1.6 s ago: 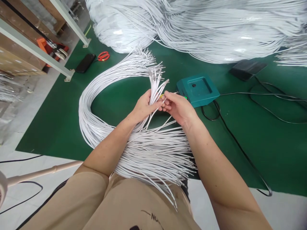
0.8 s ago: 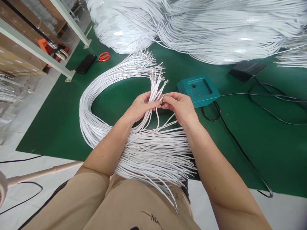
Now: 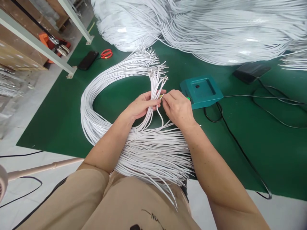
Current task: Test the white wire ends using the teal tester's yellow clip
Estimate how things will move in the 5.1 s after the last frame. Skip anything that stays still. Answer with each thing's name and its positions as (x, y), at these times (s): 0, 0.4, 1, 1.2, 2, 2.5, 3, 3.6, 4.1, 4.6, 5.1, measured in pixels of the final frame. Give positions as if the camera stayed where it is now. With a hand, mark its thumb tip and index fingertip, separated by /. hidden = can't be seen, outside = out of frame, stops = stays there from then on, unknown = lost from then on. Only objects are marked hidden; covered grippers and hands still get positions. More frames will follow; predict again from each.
bunch of white wires: (154, 95) (149, 94) (152, 94) (151, 95) (148, 92) (154, 96) stops
single white wire: (159, 112) (159, 111) (161, 112) (161, 113) (167, 105) hidden hidden hidden hidden hidden hidden
single white wire: hidden hidden hidden hidden hidden (164, 95) (165, 109) (160, 110) (161, 111) (160, 110) (160, 112)
left hand: (161, 102)/(164, 93) (158, 101)/(157, 92) (157, 103)/(156, 98) (157, 103)/(157, 98) (157, 97)/(156, 90) (162, 103)/(161, 95) (167, 101)/(163, 96) (168, 99)/(164, 99) (169, 100)/(166, 103) (166, 98)/(164, 100) (166, 101)/(168, 92)
right hand: (165, 98)/(162, 103) (169, 94)/(166, 95) (166, 94)/(166, 97) (174, 88)/(175, 82) (157, 122)/(156, 125) (167, 92)/(168, 93) (164, 95)/(165, 98) (168, 93)/(165, 95) (172, 89)/(171, 98) (171, 89)/(166, 94) (169, 95)/(166, 100)

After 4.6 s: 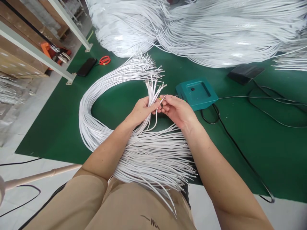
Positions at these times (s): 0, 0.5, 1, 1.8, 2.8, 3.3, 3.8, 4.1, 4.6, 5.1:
bunch of white wires: (152, 100) (151, 101) (146, 99) (148, 99) (145, 100) stops
left hand: (162, 102)/(160, 104) (162, 105)/(164, 95) (155, 105)/(156, 96) (156, 107)/(155, 101) (155, 104)/(156, 99) (155, 108)/(152, 104) (156, 111)/(150, 106) (158, 113)/(151, 107) (157, 110)/(154, 105) (156, 108)/(157, 101)
right hand: (165, 93)/(162, 98) (165, 98)/(162, 104) (167, 98)/(165, 98) (166, 98)/(164, 96) (153, 126)/(155, 130) (153, 106)/(156, 107) (156, 105)/(158, 107) (158, 100)/(157, 105) (158, 102)/(160, 108) (158, 104)/(156, 108)

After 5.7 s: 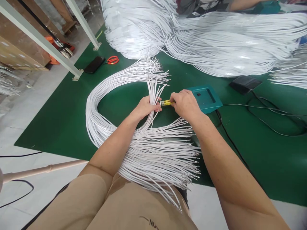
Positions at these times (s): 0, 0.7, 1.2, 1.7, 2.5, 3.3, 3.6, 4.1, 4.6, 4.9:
bunch of white wires: (153, 100) (154, 100) (151, 98) (155, 99) (168, 109) (178, 112) (169, 108) (166, 107) stops
yellow test clip: (166, 103) (167, 103) (170, 104) (174, 105) stops
single white wire: hidden hidden hidden hidden (202, 94) (195, 105) (173, 120) (173, 119) (173, 121) (171, 121)
left hand: (161, 107)/(161, 100) (161, 108)/(160, 102) (161, 105)/(160, 98) (165, 101)/(163, 100) (178, 117)/(173, 113) (188, 122)/(183, 116) (181, 114)/(174, 107) (179, 113)/(173, 102) (178, 113)/(177, 103) (177, 113)/(174, 102)
right hand: (175, 102)/(172, 102) (177, 98)/(177, 95) (164, 108)/(162, 107) (158, 123)/(159, 125) (215, 93)/(207, 97) (205, 97)/(197, 101) (187, 105)/(179, 104) (179, 109)/(174, 105) (180, 111)/(178, 111) (182, 103)/(177, 105)

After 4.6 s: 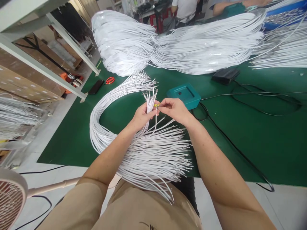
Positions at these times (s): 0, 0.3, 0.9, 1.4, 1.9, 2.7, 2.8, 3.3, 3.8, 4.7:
bunch of white wires: (150, 107) (148, 106) (145, 105) (144, 105) (144, 106) (141, 104) (141, 104) (145, 105) stops
single white wire: (156, 118) (155, 118) (152, 117) (152, 117) (152, 119) (158, 111) hidden hidden hidden hidden
single white wire: hidden hidden hidden hidden hidden hidden hidden (152, 105) (152, 114) (150, 116)
left hand: (158, 111)/(158, 103) (157, 111)/(156, 102) (153, 108)/(152, 101) (151, 108)/(149, 103) (151, 111)/(149, 106) (148, 105)/(148, 103) (148, 104)/(150, 103) (153, 107)/(151, 106) (154, 106)/(149, 106) (154, 107)/(148, 106)
right hand: (160, 109)/(159, 109) (159, 102)/(158, 105) (160, 101)/(159, 100) (160, 102)/(159, 104) (160, 101)/(159, 102) (150, 126)/(149, 129) (155, 130)/(153, 133) (151, 96)/(154, 99) (151, 98)/(151, 101) (151, 95)/(152, 104)

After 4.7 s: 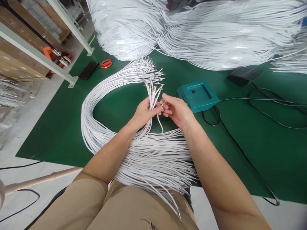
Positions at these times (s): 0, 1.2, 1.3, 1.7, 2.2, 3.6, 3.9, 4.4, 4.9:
bunch of white wires: (152, 105) (150, 102) (149, 101) (146, 102) (149, 103) (150, 104) (147, 102) (149, 104) (149, 104)
single white wire: hidden hidden hidden hidden hidden (161, 103) (161, 113) (159, 117) (158, 118)
left hand: (164, 108)/(156, 105) (160, 105)/(159, 97) (158, 104)/(158, 98) (156, 106)/(154, 98) (156, 110)/(154, 103) (161, 111)/(155, 106) (160, 105)/(151, 104) (163, 109)/(155, 106) (162, 108)/(153, 106)
right hand: (163, 93)/(162, 103) (160, 100)/(159, 104) (161, 101)/(159, 106) (168, 101)/(165, 102) (168, 100)/(167, 102) (162, 90)/(164, 94) (156, 100)/(157, 103) (161, 99)/(161, 100) (162, 98)/(166, 105)

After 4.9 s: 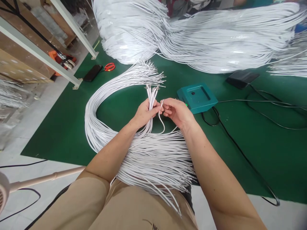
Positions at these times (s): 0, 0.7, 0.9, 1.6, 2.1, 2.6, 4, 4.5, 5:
left hand: (163, 108)/(154, 106) (163, 108)/(156, 105) (162, 108)/(157, 104) (159, 107)/(158, 99) (156, 110)/(155, 103) (156, 111)/(156, 104) (161, 105)/(155, 106) (164, 106)/(156, 105) (164, 108)/(156, 105)
right hand: (163, 99)/(167, 105) (164, 94)/(162, 104) (163, 97)/(162, 104) (164, 102)/(162, 101) (170, 103)/(168, 104) (174, 96)/(175, 88) (159, 97)/(162, 100) (164, 93)/(165, 102) (165, 94)/(162, 100)

